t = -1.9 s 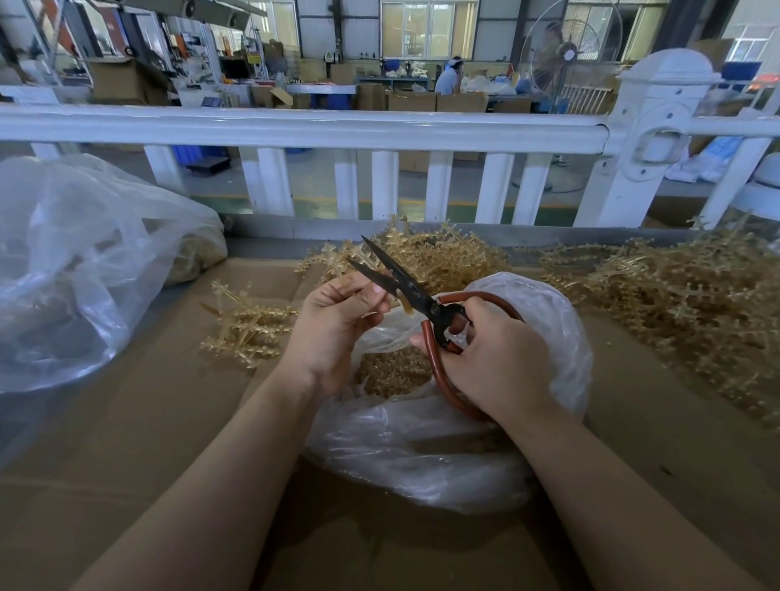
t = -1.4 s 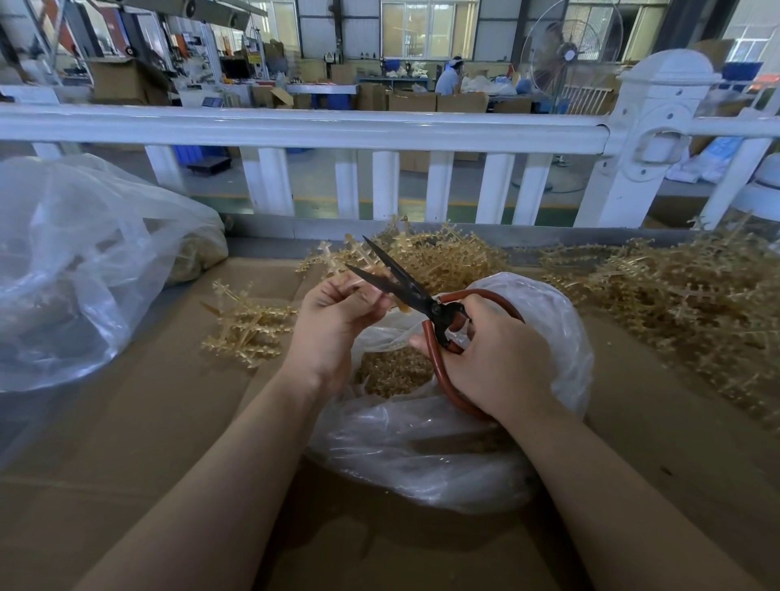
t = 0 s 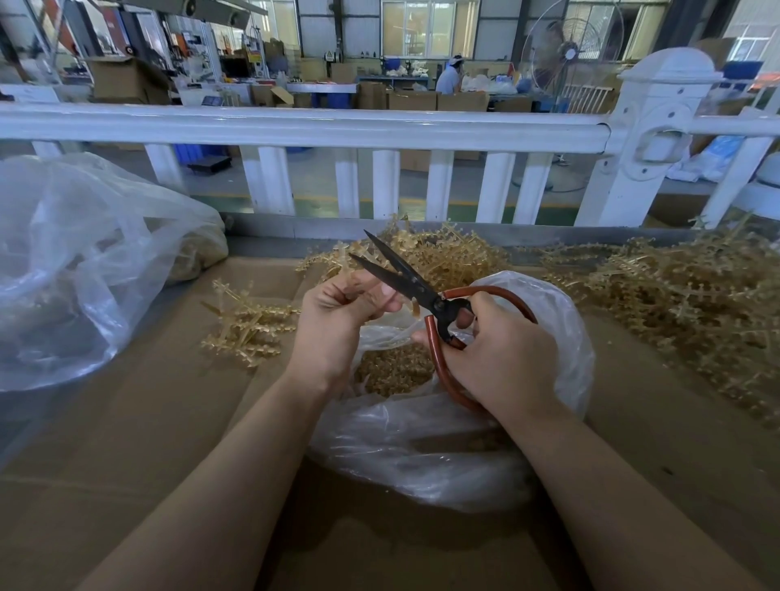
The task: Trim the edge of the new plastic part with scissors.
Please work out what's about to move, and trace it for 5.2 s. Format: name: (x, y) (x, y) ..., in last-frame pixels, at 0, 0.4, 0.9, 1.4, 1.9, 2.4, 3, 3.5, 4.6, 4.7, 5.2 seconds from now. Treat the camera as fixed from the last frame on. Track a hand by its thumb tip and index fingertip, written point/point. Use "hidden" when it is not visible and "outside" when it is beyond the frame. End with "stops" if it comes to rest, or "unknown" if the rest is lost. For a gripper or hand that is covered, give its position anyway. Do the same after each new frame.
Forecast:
red-handled scissors: (440, 306) (439, 307) (442, 307) (441, 307) (440, 307) (441, 306) (446, 307) (443, 313) (454, 286) (449, 286) (465, 283)
gold plastic sprig: (396, 292) (396, 293) (400, 288) (391, 279) (393, 279) (389, 277) (362, 270) (369, 287) (415, 306) (413, 307) (407, 315)
left hand: (391, 293)/(393, 298) (389, 291)/(389, 296) (390, 290)/(387, 288) (391, 294)/(388, 282) (401, 300)/(398, 292) (404, 303)/(393, 294) (373, 274)/(380, 273) (360, 271)/(368, 272) (443, 316)/(437, 281) (440, 310)/(436, 282) (408, 283)/(424, 299)
right hand: (413, 325)/(459, 328) (416, 325)/(462, 331) (413, 325)/(461, 329) (419, 327)/(452, 320) (415, 324)/(462, 332) (414, 325)/(457, 331) (419, 326)/(445, 318) (421, 326)/(433, 325) (426, 320)/(432, 321) (424, 321)/(430, 322) (429, 314)/(435, 323)

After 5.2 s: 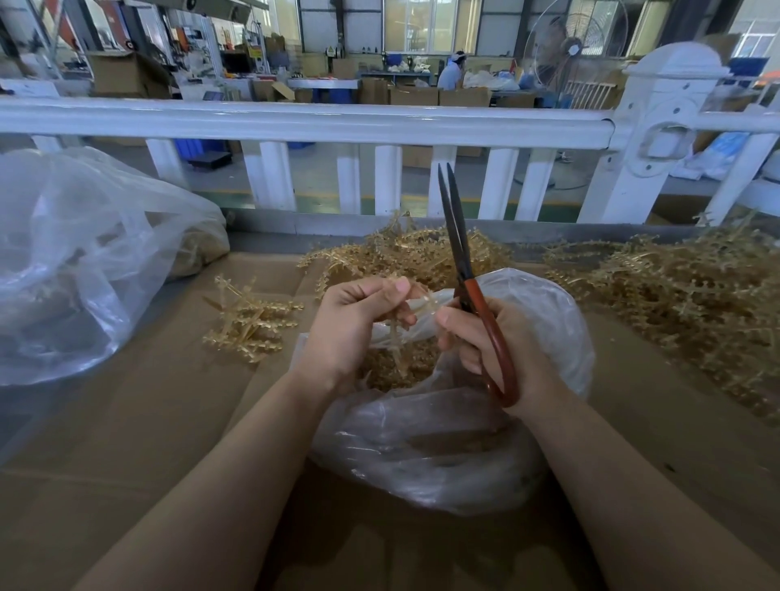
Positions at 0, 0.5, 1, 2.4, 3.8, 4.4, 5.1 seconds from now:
red-handled scissors: (467, 280) (473, 278) (486, 272) (488, 269) (497, 267) (486, 266) (494, 266)
gold plastic sprig: (408, 312) (406, 298) (225, 302) (242, 312) stops
gold plastic sprig: hidden hidden hidden (441, 290) (435, 310) stops
left hand: (409, 280)/(425, 296) (384, 268)/(398, 288) (283, 290)/(252, 279) (412, 322)/(414, 321) (433, 333)/(425, 339) (417, 310)/(410, 325) (416, 311)/(417, 326)
right hand: (431, 311)/(436, 320) (433, 305)/(435, 321) (453, 301)/(457, 315) (452, 292)/(451, 304) (457, 292)/(462, 299) (452, 303)/(463, 301) (466, 293)/(465, 302)

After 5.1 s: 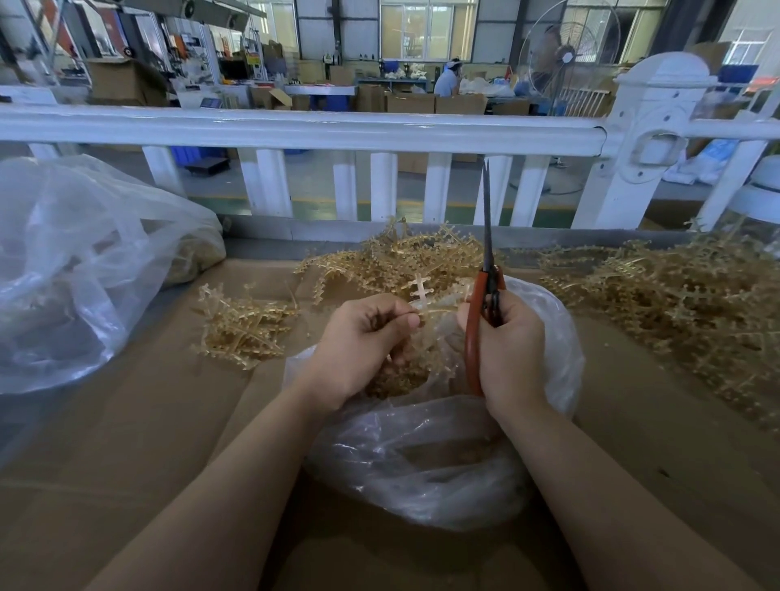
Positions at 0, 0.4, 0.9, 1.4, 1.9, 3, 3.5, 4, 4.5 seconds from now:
red-handled scissors: (489, 272) (505, 271) (513, 267) (553, 269) (457, 283) (460, 280) (450, 292) (436, 311) (434, 319)
gold plastic sprig: (429, 312) (428, 313) (394, 304) (390, 298) (397, 302) (395, 305) (358, 288) (350, 286) (343, 284)
left hand: (412, 317)/(413, 332) (390, 299)/(405, 285) (336, 287)/(347, 280) (338, 279)/(348, 280) (357, 284)/(376, 281) (425, 320)/(422, 331) (384, 285)/(383, 289) (386, 287)/(380, 283) (381, 296)/(371, 289)
right hand: (462, 299)/(461, 308) (471, 287)/(465, 307) (476, 295)/(474, 297) (518, 267)/(523, 275) (427, 306)/(432, 323) (427, 309)/(433, 304) (416, 317)/(436, 311) (409, 340)/(431, 322) (407, 348)/(430, 327)

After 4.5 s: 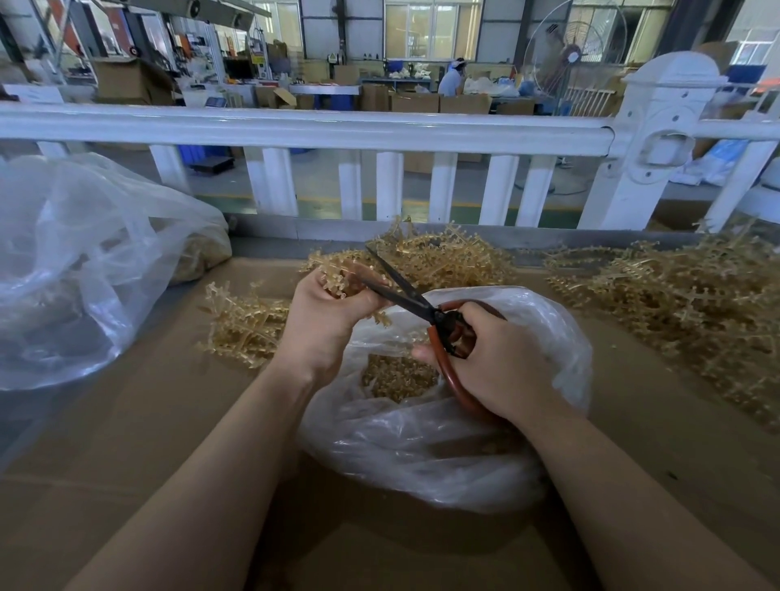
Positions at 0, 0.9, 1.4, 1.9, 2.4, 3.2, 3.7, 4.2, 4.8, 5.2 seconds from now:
left hand: (388, 296)/(377, 288) (389, 304)/(370, 279) (395, 295)/(388, 284) (390, 295)/(383, 288) (384, 295)/(378, 286) (393, 303)/(383, 293) (395, 310)/(391, 299) (380, 289)/(385, 294) (381, 297)/(388, 298) (384, 302)/(390, 308)
right hand: (413, 348)/(436, 327) (411, 345)/(448, 331) (416, 340)/(456, 333) (414, 338)/(459, 339) (412, 338)/(455, 338) (414, 340)/(451, 334) (414, 344)/(443, 330) (417, 342)/(450, 335) stops

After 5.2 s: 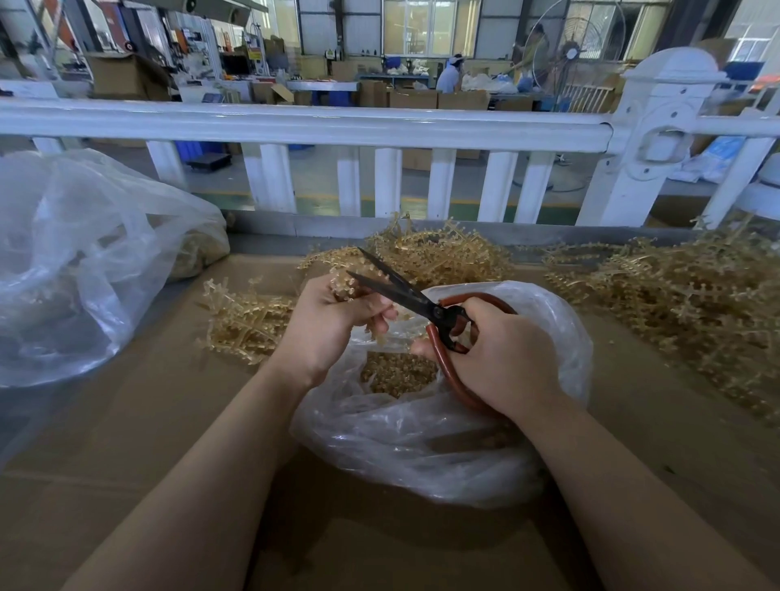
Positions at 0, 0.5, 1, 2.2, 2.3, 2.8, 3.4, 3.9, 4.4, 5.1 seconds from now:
red-handled scissors: (440, 314) (439, 317) (441, 315) (442, 310) (441, 308) (461, 294) (444, 309) stops
gold plastic sprig: (353, 288) (359, 288) (359, 288) (361, 288) (361, 288) (360, 288) (372, 295) stops
left hand: (383, 298)/(390, 303) (396, 306)/(396, 314) (393, 305)/(396, 309) (388, 276)/(399, 275) (387, 274)/(399, 274) (368, 275)/(376, 283) (401, 283)/(408, 288) (399, 288)/(402, 297) (400, 287)/(410, 288) (400, 288)/(405, 280)
right hand: (415, 340)/(448, 331) (413, 340)/(443, 329) (415, 339)/(451, 335) (415, 335)/(452, 329) (414, 335)/(449, 322) (431, 314)/(472, 317) (418, 333)/(446, 317) (417, 331)/(450, 319) (416, 328)/(456, 317) (418, 326)/(448, 317)

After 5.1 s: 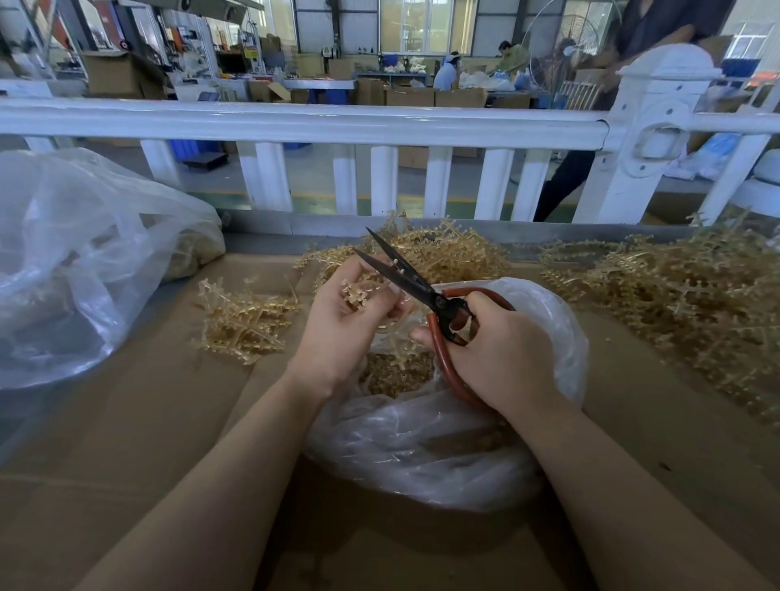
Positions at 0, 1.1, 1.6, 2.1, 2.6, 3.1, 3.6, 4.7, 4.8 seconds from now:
red-handled scissors: (441, 303) (441, 307) (441, 305) (439, 298) (480, 271) (452, 292) (437, 307) stops
gold plastic sprig: (372, 295) (379, 303) (377, 301) (399, 306) (416, 303) (367, 264) (352, 264) stops
left hand: (396, 287)/(400, 279) (404, 297)/(411, 302) (401, 295)/(407, 300) (423, 318)/(411, 292) (428, 341)/(432, 332) (390, 291)/(388, 286) (386, 287)/(386, 282) stops
right hand: (414, 325)/(445, 316) (414, 331)/(444, 321) (412, 326)/(446, 319) (418, 321)/(425, 324) (447, 298)/(448, 311) (423, 315)/(445, 312) (409, 336)/(443, 317) (412, 336)/(439, 324) (412, 336)/(438, 323)

